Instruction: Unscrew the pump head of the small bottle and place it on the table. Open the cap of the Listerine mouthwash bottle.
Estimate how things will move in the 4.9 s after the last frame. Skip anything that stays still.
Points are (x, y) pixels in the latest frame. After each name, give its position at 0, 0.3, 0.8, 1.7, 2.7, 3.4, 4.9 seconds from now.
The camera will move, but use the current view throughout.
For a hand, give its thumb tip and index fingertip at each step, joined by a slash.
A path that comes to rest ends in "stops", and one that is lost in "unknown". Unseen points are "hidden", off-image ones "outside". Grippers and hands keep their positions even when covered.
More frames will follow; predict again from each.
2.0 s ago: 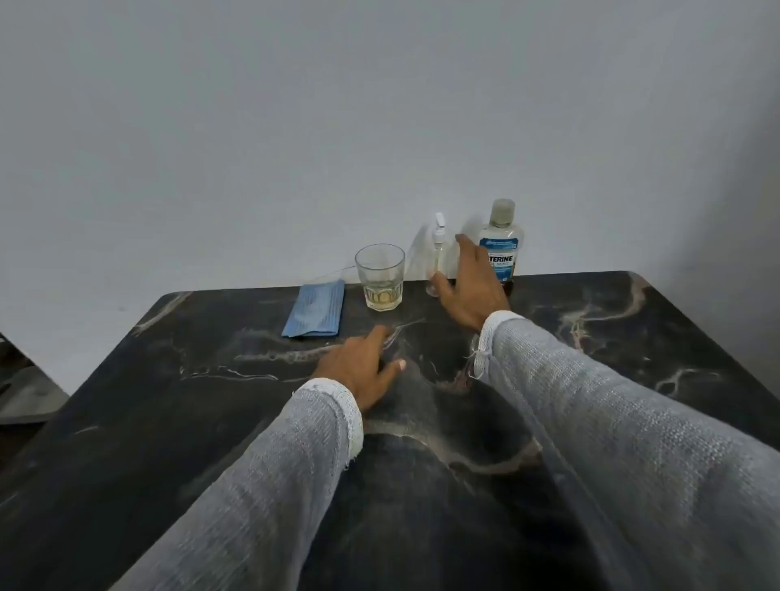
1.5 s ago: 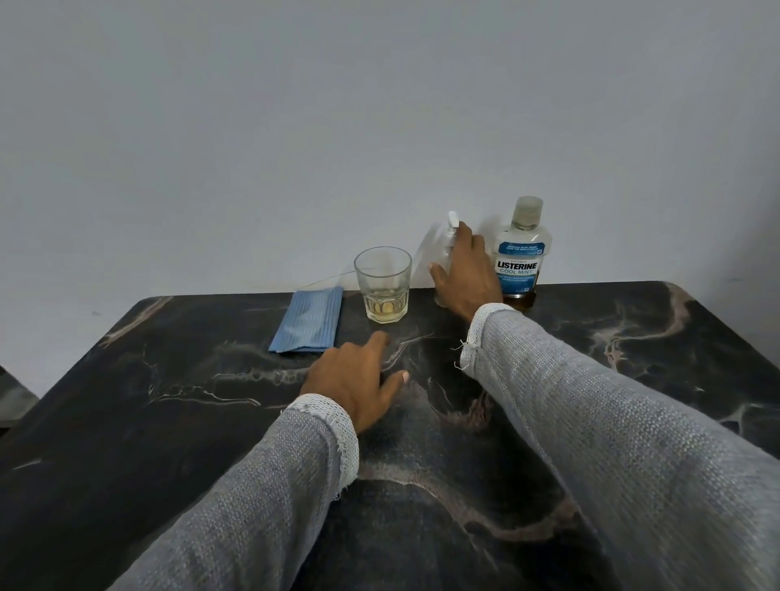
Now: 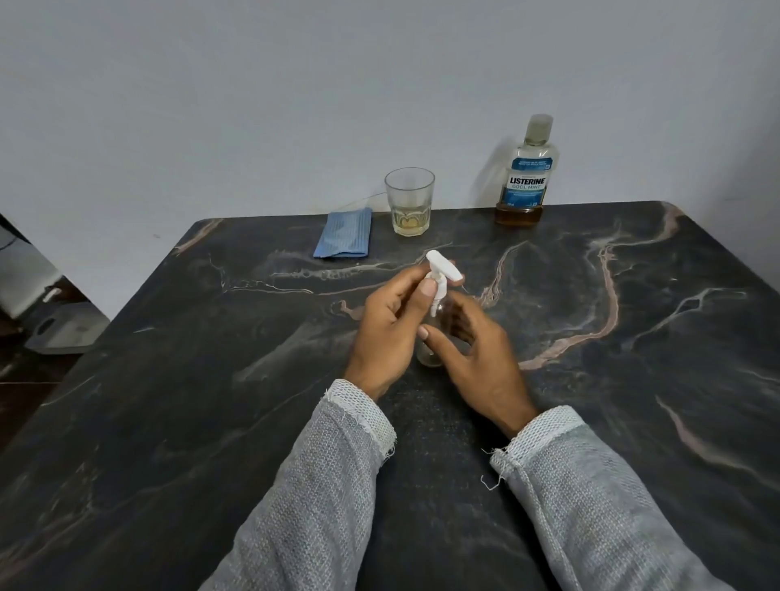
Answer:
white pump head: (438, 280) (434, 283) (432, 283) (437, 284) (421, 253) (359, 285) (373, 314)
left hand: (429, 279)/(450, 262) (442, 289)/(437, 265) (432, 299)/(432, 274) (414, 298)/(429, 277) (433, 270)/(412, 249) (380, 286)/(358, 286) (421, 266)/(403, 242)
right hand: (420, 328)/(429, 289) (417, 329)/(427, 286) (416, 332)/(429, 285) (418, 332)/(430, 290) (417, 334)/(428, 297) (413, 330)/(425, 293) (514, 235)/(517, 230)

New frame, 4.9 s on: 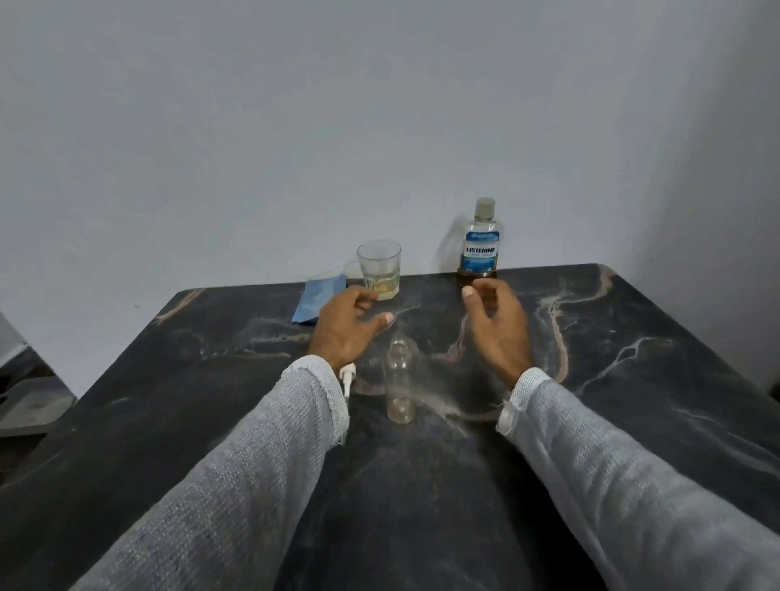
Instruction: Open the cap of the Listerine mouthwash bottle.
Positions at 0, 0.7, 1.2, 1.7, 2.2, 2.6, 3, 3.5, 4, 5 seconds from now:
Listerine mouthwash bottle: (480, 247) (480, 239) (492, 255) (503, 368) (495, 394) (492, 385) stops
translucent white bottle cap: (485, 208) (486, 198) (501, 206) (519, 302) (506, 329) (501, 324) (496, 317) (500, 315) (501, 316) (511, 326)
left hand: (392, 314)/(377, 294) (403, 284)/(389, 266) (375, 301)/(363, 284) (384, 412)/(385, 399) (515, 418)/(479, 363) (514, 418)/(485, 376) (510, 414)/(494, 376) (502, 418)/(490, 389) (502, 415)/(497, 381) (509, 417)/(492, 375)
right hand: (469, 285)/(472, 281) (470, 232)/(489, 209) (482, 244)/(500, 215) (492, 350)/(509, 301) (480, 382)/(499, 329) (460, 280)/(472, 283) (449, 263)/(468, 304) (446, 287)/(490, 263) (443, 308)/(437, 316) (488, 332)/(480, 287)

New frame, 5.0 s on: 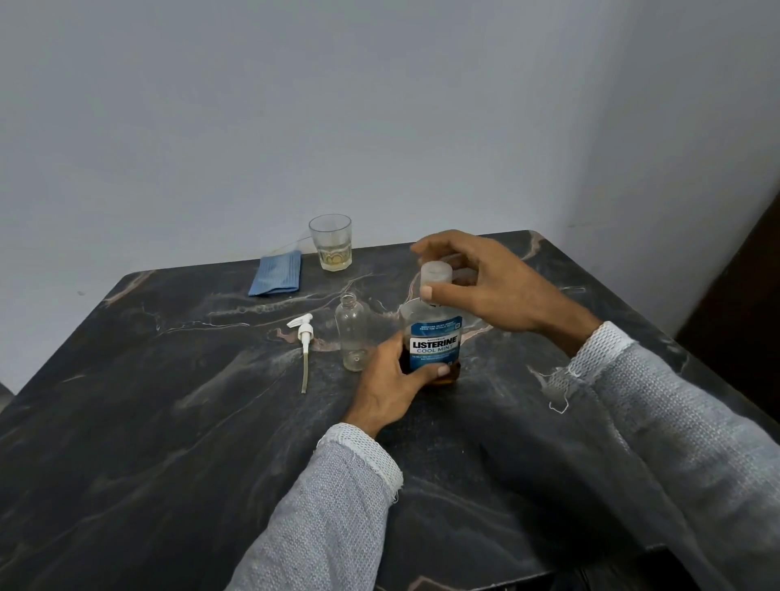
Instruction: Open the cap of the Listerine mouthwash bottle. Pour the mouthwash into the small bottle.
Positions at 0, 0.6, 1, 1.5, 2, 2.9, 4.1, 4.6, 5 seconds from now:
small clear bottle: (352, 333) (352, 333) (352, 333) (352, 333) (352, 333) (352, 333) (366, 336) stops
Listerine mouthwash bottle: (433, 338) (433, 337) (431, 337) (430, 333) (433, 333) (439, 331) (434, 316) (431, 305) (423, 295)
translucent white bottle cap: (436, 275) (436, 272) (444, 255) (533, 269) (537, 313) hidden (527, 323) stops
left hand: (448, 365)/(432, 331) (447, 366)/(432, 332) (446, 367)/(430, 333) (444, 366)/(425, 333) (449, 368)/(430, 334) (427, 382)/(398, 331) (376, 340)/(356, 310) stops
right hand: (421, 286)/(413, 248) (407, 280)/(426, 244) (435, 254)/(431, 228) (516, 264)/(535, 254) (526, 312)/(544, 295) (490, 323)/(505, 296) (422, 327)/(438, 283) (422, 327)/(425, 280) (419, 322)/(418, 273)

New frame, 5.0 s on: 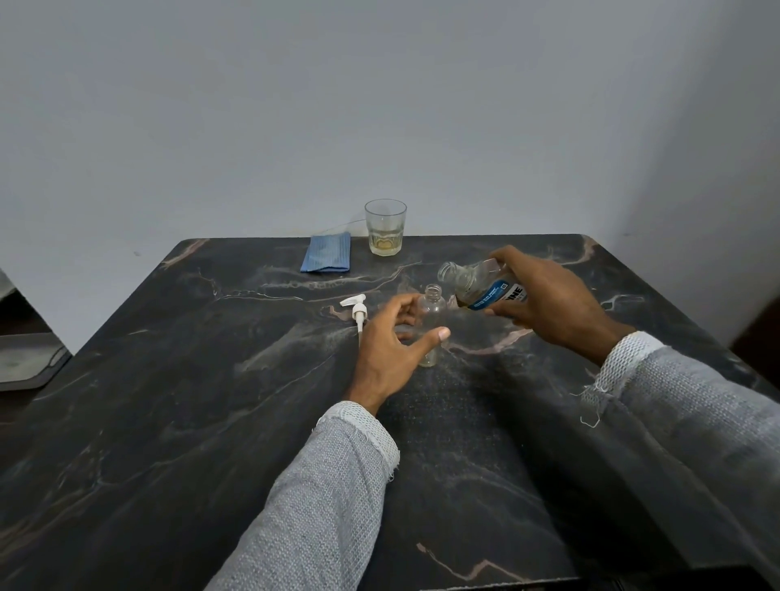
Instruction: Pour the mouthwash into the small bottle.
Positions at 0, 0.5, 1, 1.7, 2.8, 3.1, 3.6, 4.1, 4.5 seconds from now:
Listerine mouthwash bottle: (490, 286) (490, 282) (494, 279) (490, 274) (494, 268) (494, 265) stops
right hand: (485, 313)/(489, 263) (489, 305)/(490, 257) (494, 301)/(490, 252) (494, 296)/(486, 246) (499, 289)/(488, 240) (500, 286)/(489, 236) stops

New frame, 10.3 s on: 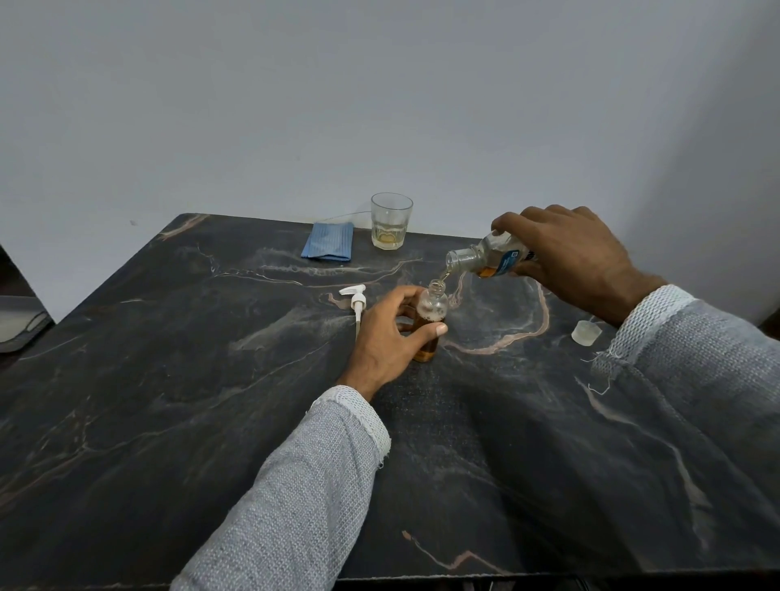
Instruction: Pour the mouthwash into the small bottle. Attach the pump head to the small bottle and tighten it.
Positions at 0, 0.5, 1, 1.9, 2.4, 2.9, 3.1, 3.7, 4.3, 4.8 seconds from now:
Listerine mouthwash bottle: (501, 253) (501, 254) (499, 253) (529, 289) (544, 301) (541, 307) (541, 309) (551, 307) stops
left hand: (445, 324)/(429, 291) (443, 325)/(427, 291) (444, 325)/(428, 291) (441, 321)/(425, 288) (441, 324)/(426, 290) (441, 327)/(424, 293) (445, 328)/(424, 292) (397, 283)/(401, 286) (350, 289)/(347, 283) (375, 296)/(348, 302)
right hand: (509, 270)/(496, 224) (509, 271)/(496, 226) (509, 269)/(496, 224) (519, 291)/(536, 260) (541, 299)/(552, 275) (535, 310)/(549, 282) (538, 321)/(546, 290) (489, 330)/(502, 326) (414, 335)/(437, 303) (410, 336)/(432, 305)

